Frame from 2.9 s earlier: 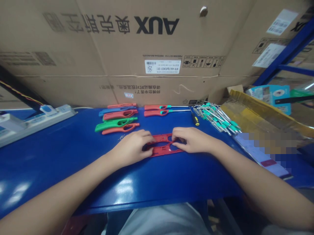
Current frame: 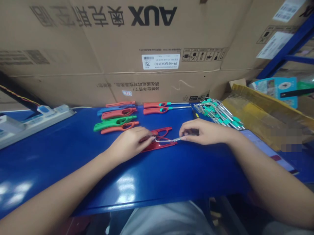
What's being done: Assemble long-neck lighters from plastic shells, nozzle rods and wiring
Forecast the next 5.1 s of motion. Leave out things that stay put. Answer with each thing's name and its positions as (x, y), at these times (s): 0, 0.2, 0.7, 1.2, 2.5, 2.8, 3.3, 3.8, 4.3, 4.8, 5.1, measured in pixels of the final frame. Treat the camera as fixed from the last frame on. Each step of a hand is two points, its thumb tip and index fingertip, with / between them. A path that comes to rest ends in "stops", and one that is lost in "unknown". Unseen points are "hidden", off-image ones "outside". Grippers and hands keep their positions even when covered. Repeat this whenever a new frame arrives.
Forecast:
left hand: (154, 139)/(154, 138) (155, 141)/(155, 142) (155, 142)/(156, 143) (155, 142)/(156, 142) (155, 146)/(156, 144) (153, 150)/(156, 146) (154, 150)/(156, 145) (155, 150)/(157, 144) (156, 149)/(159, 143) (157, 146)/(158, 143) (156, 142)/(156, 143)
right hand: (183, 139)/(182, 140) (182, 141)/(181, 142) (183, 140)/(181, 144) (177, 144)/(177, 141) (181, 143)/(179, 145) (182, 143)/(182, 145) (183, 142)/(186, 148) (179, 148)/(178, 147) (176, 142)/(179, 144) (169, 146)/(167, 149) (169, 141)/(169, 141)

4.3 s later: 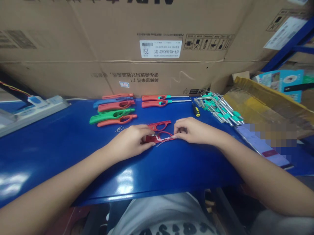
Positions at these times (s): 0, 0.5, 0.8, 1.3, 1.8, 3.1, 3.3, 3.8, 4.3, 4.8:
left hand: (154, 142)/(157, 136) (155, 140)/(156, 137) (155, 136)/(154, 136) (156, 134)/(157, 133) (157, 133)/(157, 134) (157, 137)/(158, 137) (157, 135)/(158, 136) (156, 139)/(160, 138) stops
right hand: (175, 136)/(177, 138) (168, 140)/(165, 142) (168, 135)/(168, 135) (168, 136)/(167, 139) (167, 134)/(168, 137) (168, 140)/(170, 140) (168, 141)/(169, 140) (168, 140)/(170, 139) (169, 138)/(171, 139) (168, 137)/(169, 139)

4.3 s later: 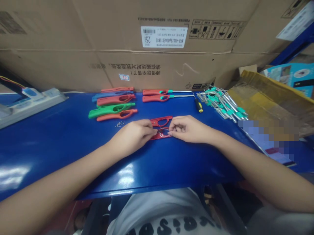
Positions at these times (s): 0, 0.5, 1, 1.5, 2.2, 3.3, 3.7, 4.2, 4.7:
metal nozzle rod with green tip and wiring: (180, 132) (183, 132) (183, 132) (183, 132) (185, 132) (189, 133) stops
left hand: (156, 133)/(157, 136) (157, 135)/(158, 136) (157, 132)/(158, 133) (158, 134)/(153, 136) (159, 143)/(161, 139) (162, 143)/(163, 136) (162, 143)/(163, 138) (158, 142)/(164, 136) (158, 141)/(165, 136)

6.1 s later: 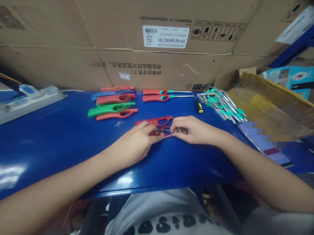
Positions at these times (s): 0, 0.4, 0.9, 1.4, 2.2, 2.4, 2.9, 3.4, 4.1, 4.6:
metal nozzle rod with green tip and wiring: (181, 133) (180, 132) (182, 132) (185, 130) (191, 127) stops
green plastic trigger: hidden hidden hidden hidden hidden (209, 109) (206, 116) (186, 117) (167, 132) (166, 134)
left hand: (152, 140)/(165, 138) (151, 139)/(165, 136) (151, 139)/(166, 136) (155, 137)/(166, 134) (151, 139)/(165, 136) (152, 139)/(165, 135) (155, 135)/(161, 134) (157, 138)/(161, 133) (159, 140)/(161, 136) (160, 140)/(162, 134)
right hand: (177, 134)/(173, 136) (176, 133)/(171, 137) (177, 135)/(172, 138) (180, 132)/(171, 134) (210, 108)/(206, 105) (213, 111)/(205, 108) (217, 117)/(210, 117) (188, 120)/(190, 118) (173, 132)/(173, 133) (172, 135)/(173, 137)

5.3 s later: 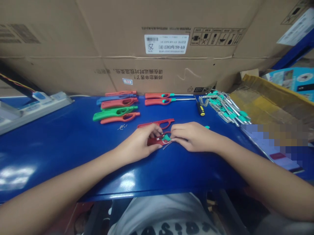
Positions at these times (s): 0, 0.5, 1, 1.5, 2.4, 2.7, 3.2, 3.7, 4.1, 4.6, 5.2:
left hand: (161, 145)/(162, 134) (164, 143)/(165, 138) (165, 141)/(163, 138) (166, 142)/(162, 139) (158, 143)/(162, 134) (156, 141)/(161, 138) (156, 136)/(163, 133) (157, 139)/(162, 131) (162, 136)/(163, 134) (159, 135)/(164, 133) (159, 138)/(165, 135)
right hand: (173, 139)/(175, 143) (171, 142)/(172, 142) (169, 144)/(165, 136) (169, 145)/(163, 135) (169, 140)/(165, 138) (169, 140)/(165, 138) (170, 137)/(167, 134) (170, 137)/(168, 135) (168, 142)/(165, 133) (172, 139)/(169, 132) (172, 141)/(169, 135)

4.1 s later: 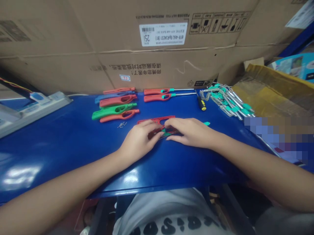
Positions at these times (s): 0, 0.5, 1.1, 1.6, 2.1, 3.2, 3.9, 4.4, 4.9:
metal nozzle rod with green tip and wiring: (186, 129) (182, 130) (182, 131) (182, 131) (186, 129) (202, 129) stops
left hand: (162, 132)/(164, 131) (159, 131)/(164, 129) (159, 135)/(166, 131) (161, 134)/(165, 131) (161, 134)/(165, 130) (152, 142)/(166, 130) (158, 141)/(165, 127) (165, 126)/(170, 122) (164, 125)/(160, 124)
right hand: (169, 138)/(166, 130) (173, 135)/(169, 128) (173, 137)/(170, 132) (172, 138)/(171, 132) (170, 136)/(172, 133) (215, 103)/(215, 96) (213, 98)/(216, 101) (162, 135)/(167, 132) (169, 140)/(170, 139)

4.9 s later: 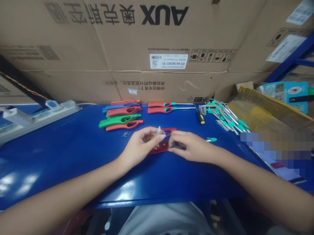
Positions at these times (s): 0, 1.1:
small piezo igniter: (159, 131) (165, 142)

